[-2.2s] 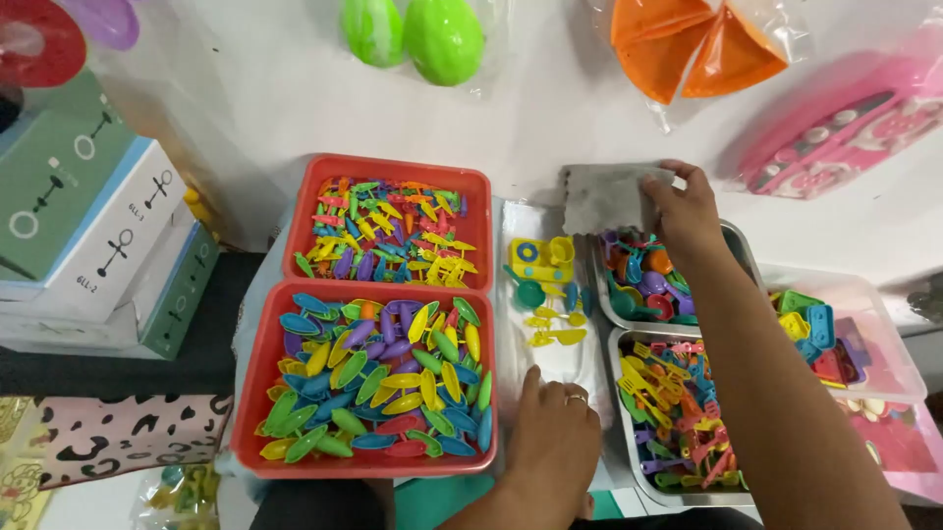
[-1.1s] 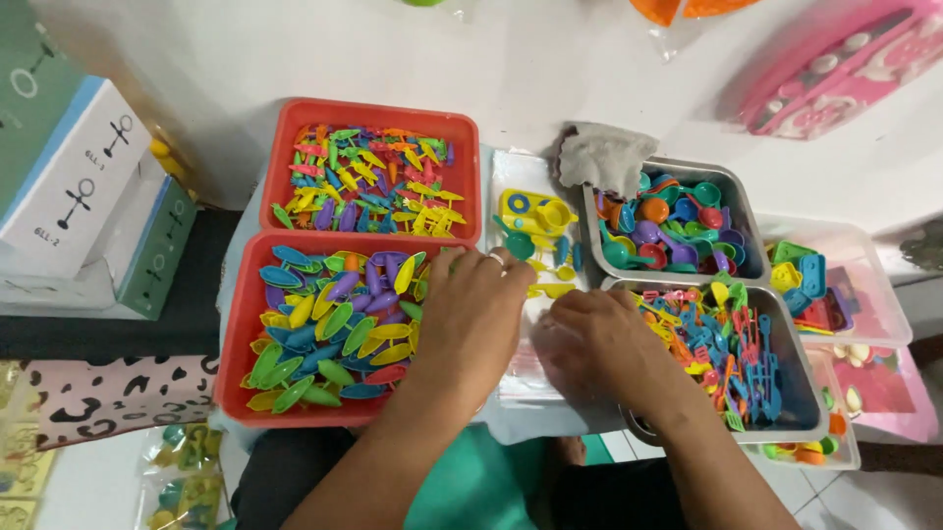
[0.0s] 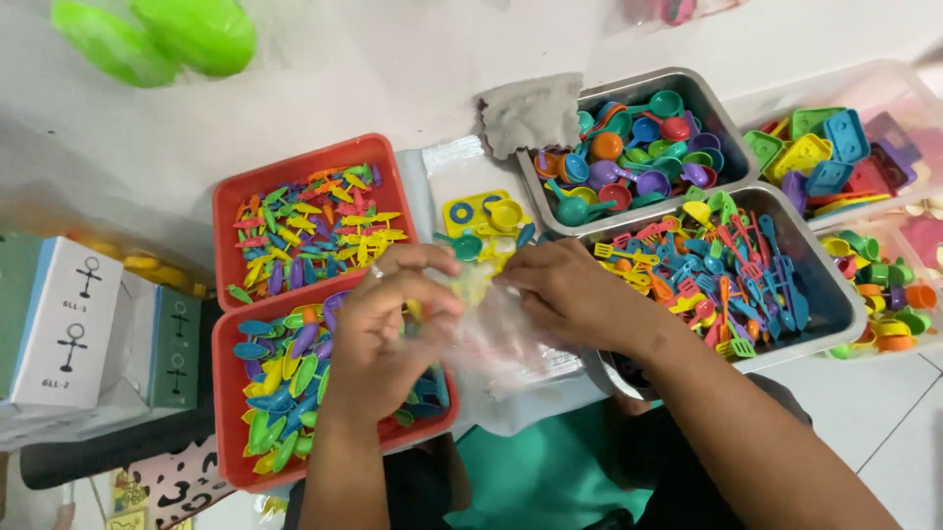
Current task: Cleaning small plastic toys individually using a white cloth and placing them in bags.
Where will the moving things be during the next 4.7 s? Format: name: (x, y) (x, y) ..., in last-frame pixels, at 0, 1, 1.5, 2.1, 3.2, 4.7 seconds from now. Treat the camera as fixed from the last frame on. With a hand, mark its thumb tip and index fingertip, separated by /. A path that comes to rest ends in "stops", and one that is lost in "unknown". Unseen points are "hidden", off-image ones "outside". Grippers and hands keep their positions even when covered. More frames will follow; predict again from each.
clear plastic bag: (483, 327) (493, 259) (505, 306) (522, 321) (501, 225) (444, 304)
left hand: (459, 322)/(462, 314) (491, 294)/(491, 280) (512, 319)/(505, 306) (511, 315)/(508, 304) (437, 294)/(356, 232) (406, 297)/(426, 276)
right hand: (527, 299)/(504, 290) (521, 286)/(600, 194) (535, 293)/(587, 194) (559, 274)/(566, 201) (535, 283)/(542, 259) (449, 220)/(441, 208)

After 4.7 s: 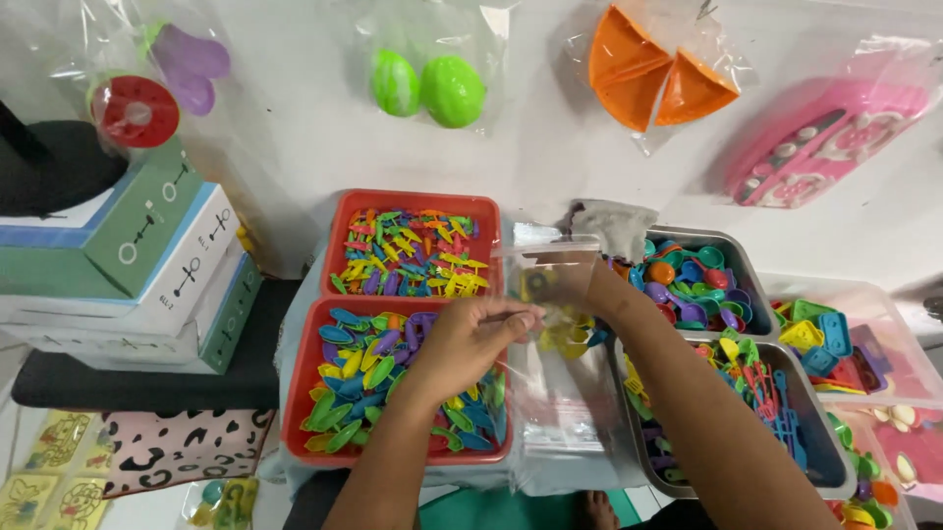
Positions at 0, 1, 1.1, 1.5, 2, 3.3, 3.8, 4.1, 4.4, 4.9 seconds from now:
clear plastic bag: (553, 339) (597, 340) (611, 347) (634, 364) (621, 368) (624, 391) (622, 396) (626, 394) (626, 400) (619, 394)
yellow toy stove: (550, 283) (728, 343) (722, 339) (735, 349) (700, 341) (667, 340) (654, 353) (663, 349) (659, 359) (651, 357)
left hand: (529, 322)/(541, 313) (575, 341)/(589, 326) (591, 344)/(601, 341) (635, 377)/(646, 355) (630, 365)/(634, 364) (626, 387)/(635, 375) (624, 389)/(630, 389) (625, 382)/(632, 377) (624, 390)/(630, 392) (625, 385)/(625, 393)
right hand: (539, 282)/(535, 271) (751, 359)/(763, 314) (747, 358)/(767, 326) (748, 366)/(763, 330) (717, 350)/(723, 320) (673, 348)/(689, 304) (656, 358)/(665, 323) (667, 353)/(672, 314) (653, 360)/(651, 322) (651, 375)/(644, 338)

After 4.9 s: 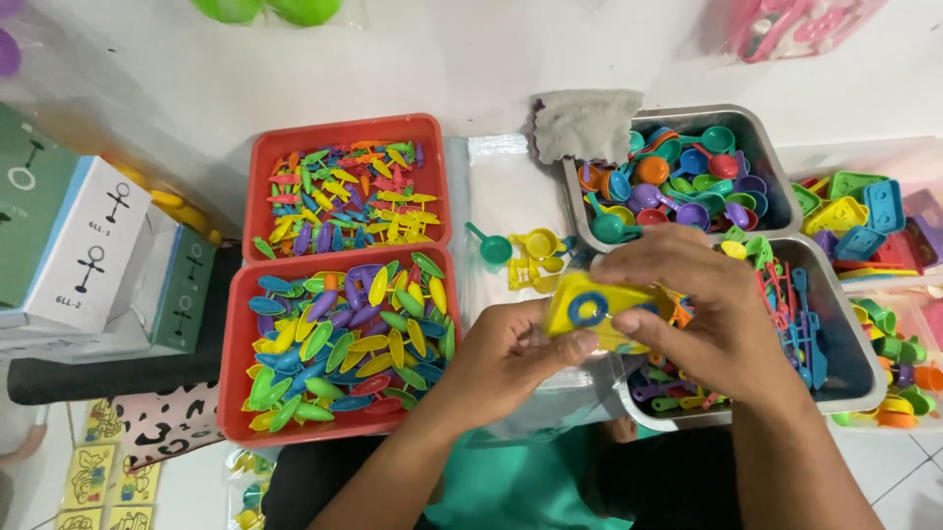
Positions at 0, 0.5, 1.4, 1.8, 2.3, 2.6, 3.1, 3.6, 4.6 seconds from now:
clear plastic bag: (578, 356) (556, 341) (556, 335) (544, 348) (541, 317) (610, 232) (596, 254) (630, 252) (535, 314)
yellow toy stove: (607, 312) (578, 311) (565, 325) (539, 351) (531, 368) (571, 319) (567, 329) (574, 333) (547, 404)
left hand: (584, 345)/(590, 347) (559, 324)/(569, 312) (543, 311)/(567, 292) (541, 317)/(559, 314) (504, 296)/(539, 269) (552, 349)/(565, 328) (558, 346)/(566, 329) (561, 340)/(584, 303) (512, 287)/(537, 263)
right hand: (613, 330)/(602, 283) (594, 344)/(602, 261) (605, 309)/(609, 298) (591, 332)/(589, 301) (565, 349)/(555, 337) (630, 287)/(613, 275) (609, 321)/(608, 305) (628, 295)/(635, 282) (576, 398)/(558, 380)

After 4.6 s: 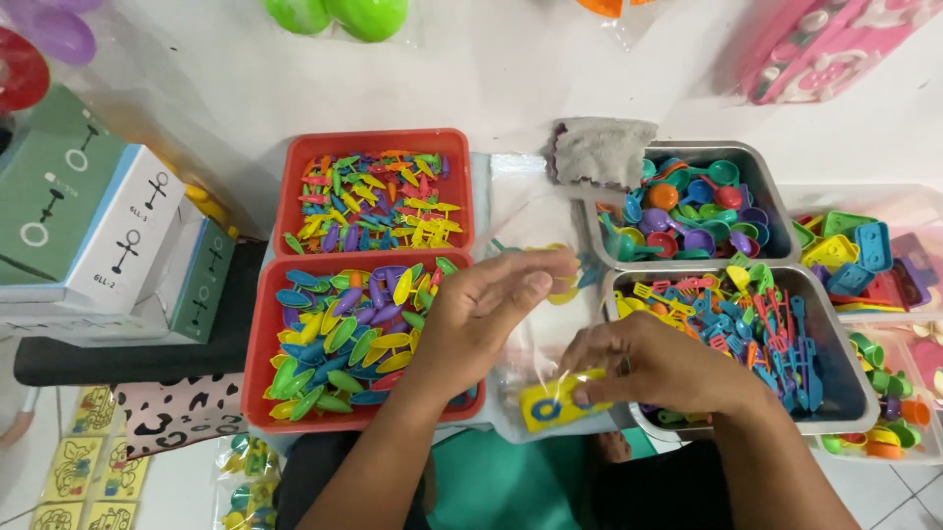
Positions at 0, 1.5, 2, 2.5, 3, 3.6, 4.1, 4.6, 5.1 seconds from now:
clear plastic bag: (557, 317) (530, 342) (534, 336) (554, 342) (560, 362) (564, 367) (574, 381) stops
yellow toy stove: (564, 400) (529, 430) (536, 427) (552, 431) (556, 439) (548, 448) stops
bunch of yellow toy utensils: hidden (556, 283) (626, 235) (615, 279) (574, 308) (666, 280) (661, 294) (630, 301) (624, 300)
left hand: (543, 287)/(566, 267) (518, 286)/(530, 276) (519, 284)/(532, 269) (541, 287)/(555, 279) (556, 301)/(562, 320) (575, 337)/(588, 315) (594, 364)/(608, 344) (597, 364)/(608, 346) (597, 362)/(602, 350)
right hand: (587, 400)/(571, 383) (573, 284)/(583, 278) (656, 273)/(661, 255) (639, 302)/(653, 300) (584, 305)/(616, 274) (697, 283)/(722, 261) (681, 294)/(713, 270) (650, 288)/(666, 262) (639, 289)/(657, 257)

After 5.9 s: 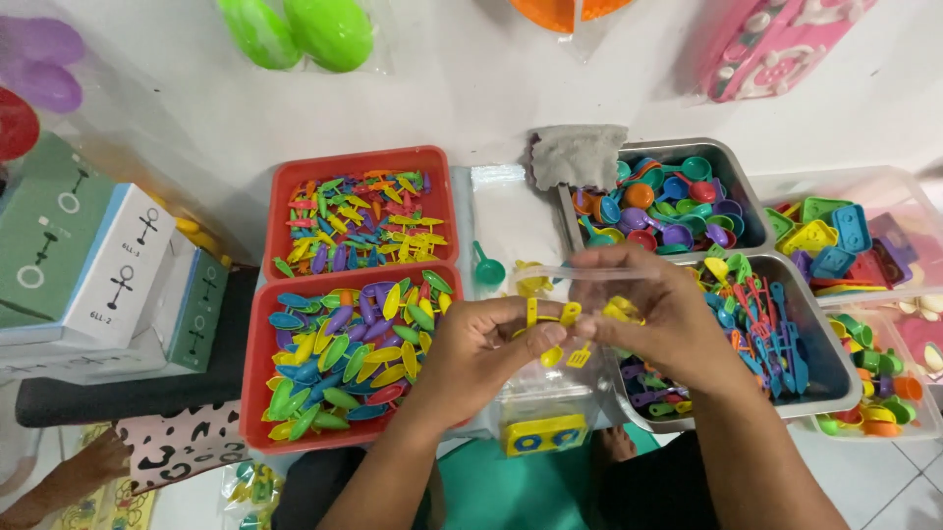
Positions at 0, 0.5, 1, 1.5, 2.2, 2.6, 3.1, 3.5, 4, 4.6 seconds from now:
clear plastic bag: (557, 365) (631, 314) (640, 289) (614, 309) (596, 328) (606, 319) (597, 313) (597, 311) (594, 304) (593, 300)
yellow toy stove: (545, 434) (570, 420) (577, 400) (578, 419) (575, 385) (581, 377) (571, 370) (570, 366) (571, 359) (574, 350)
bunch of yellow toy utensils: (558, 334) (624, 305) (613, 323) (600, 328) (587, 328) (591, 322) (576, 310) (582, 318) (575, 322) (575, 313)
left hand: (553, 337)/(565, 319) (588, 398)/(608, 384) (588, 428)/(619, 379) (582, 406)/(579, 389) (583, 393)/(594, 357) (581, 395)/(587, 368) (570, 386)/(571, 368) (577, 385)/(581, 350) (573, 379)/(566, 351) (575, 383)/(574, 337)
right hand: (572, 336)/(575, 267) (677, 300)/(723, 325) (620, 298)/(617, 286) (617, 312)/(600, 280) (602, 316)/(597, 296) (601, 312)/(600, 293) (608, 318)/(599, 291) (628, 285)/(619, 268) (598, 324)/(593, 304) (602, 301)/(600, 289)

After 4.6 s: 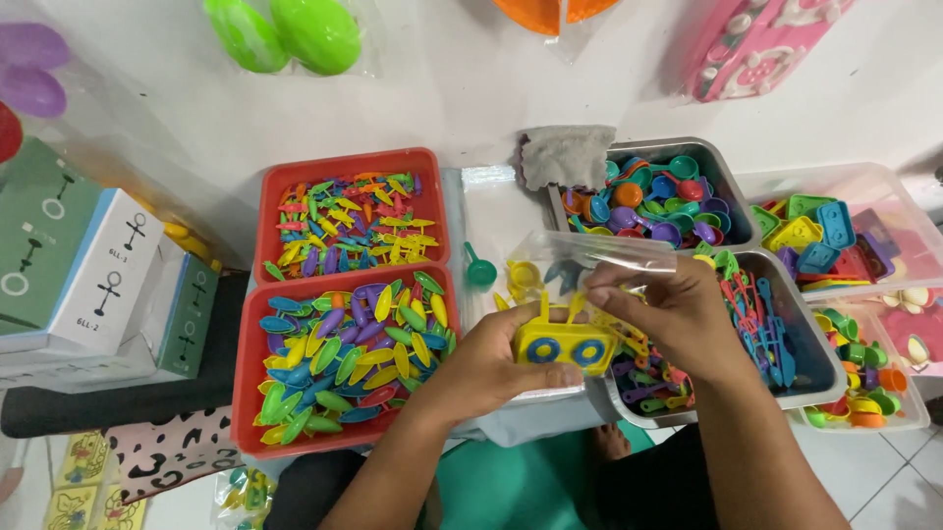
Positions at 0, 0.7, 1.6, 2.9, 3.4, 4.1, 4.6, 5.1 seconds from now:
clear plastic bag: (584, 297) (571, 291) (505, 328) (493, 324) (492, 337) (524, 324) (543, 335) (537, 349)
yellow toy stove: (566, 347) (562, 327) (516, 395) (509, 396) (503, 399) (517, 391) (534, 384) (532, 384)
bunch of yellow toy utensils: (566, 311) (564, 301) (518, 369) (506, 369) (498, 371) (519, 363) hidden hidden
small blue toy fish pieces: (563, 274) (563, 274) hidden hidden (577, 222) (671, 253) (614, 293) (572, 301)
left hand: (567, 380)/(566, 335) (566, 364)/(563, 321) (495, 279)/(509, 267) (496, 290)/(501, 279) (486, 280)/(491, 269) (531, 303)/(546, 291) (566, 340)/(569, 317) (568, 339)/(569, 322)
right hand: (593, 298)/(591, 287) (604, 301)/(606, 283) (556, 345)/(549, 309) (577, 265)/(564, 256) (583, 232)/(576, 219) (665, 272)/(683, 245) (605, 317)/(639, 283) (581, 311)/(578, 274)

